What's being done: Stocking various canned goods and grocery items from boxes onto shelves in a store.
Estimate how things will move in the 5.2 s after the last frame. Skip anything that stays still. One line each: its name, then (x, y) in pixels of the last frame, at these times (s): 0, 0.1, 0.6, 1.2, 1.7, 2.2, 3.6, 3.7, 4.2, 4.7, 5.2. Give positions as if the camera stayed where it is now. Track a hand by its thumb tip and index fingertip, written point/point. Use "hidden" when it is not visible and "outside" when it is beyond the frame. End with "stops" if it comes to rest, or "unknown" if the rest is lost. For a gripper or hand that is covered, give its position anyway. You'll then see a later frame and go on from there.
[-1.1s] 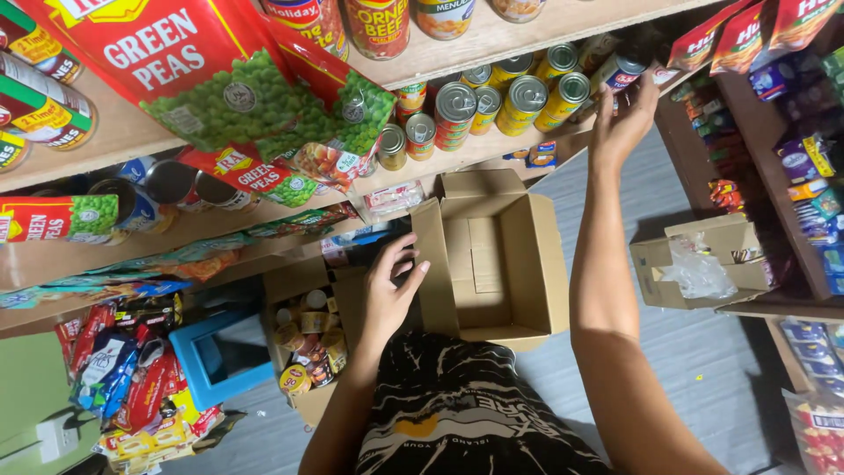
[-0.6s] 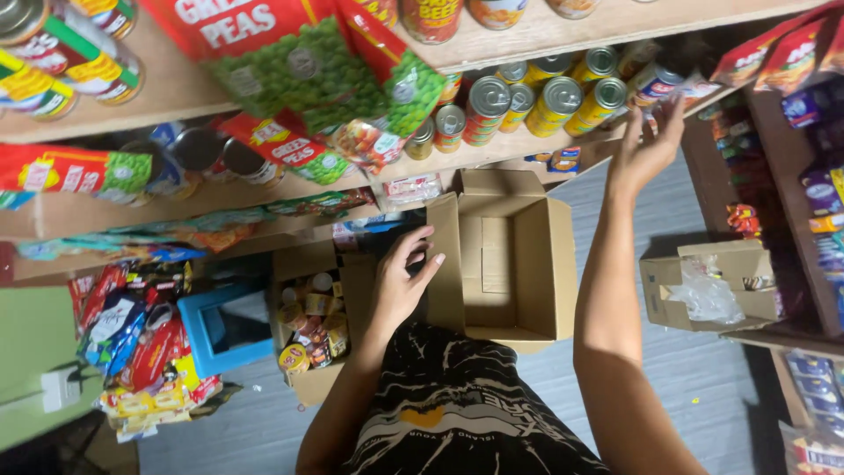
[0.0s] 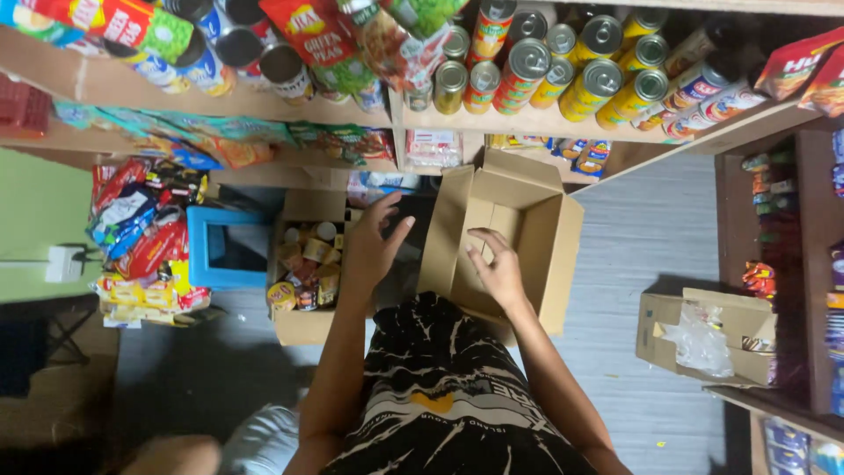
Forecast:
yellow instant noodle cup: (281, 297) (281, 297) (281, 297) (281, 297) hidden hidden (274, 280) (283, 282) (286, 274) (232, 217) (152, 172)
left hand: (410, 222)/(396, 194) (411, 229)/(395, 202) (420, 286)/(402, 261) (375, 323)/(361, 301) (270, 314)/(265, 294) (239, 292)/(232, 273) (289, 278)/(274, 281) (287, 282)/(276, 291) (284, 277)/(284, 283) (218, 230)/(215, 210) (158, 192)/(125, 150)
right hand: (471, 245)/(474, 229) (469, 260)/(471, 244) (479, 303)/(478, 285) (417, 318)/(414, 299) (303, 321)/(306, 304) (267, 289)/(269, 272) (302, 285)/(304, 281) (304, 285)/(305, 281) (298, 286)/(302, 277) (236, 240)/(254, 196) (170, 212)/(156, 140)

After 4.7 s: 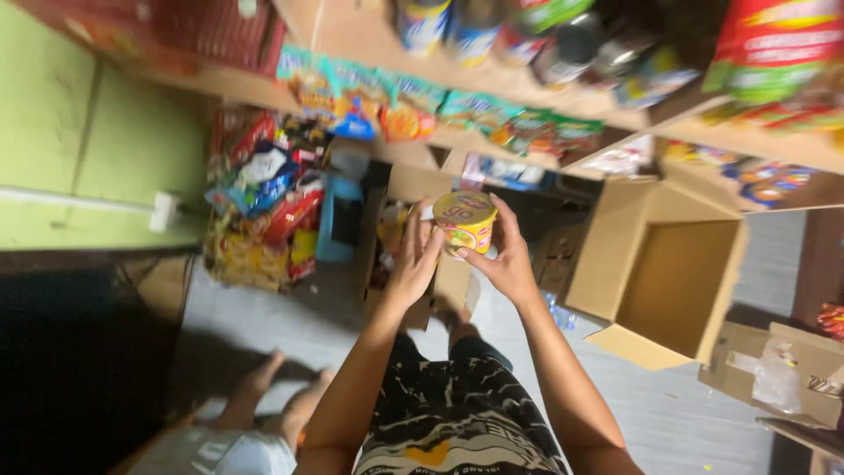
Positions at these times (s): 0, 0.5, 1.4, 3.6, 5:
yellow instant noodle cup: (464, 222) (628, 199) hidden hidden hidden
left hand: (442, 235)/(429, 204) (583, 224)/(572, 139) unknown
right hand: (459, 253)/(492, 197) (566, 254)/(699, 143) unknown

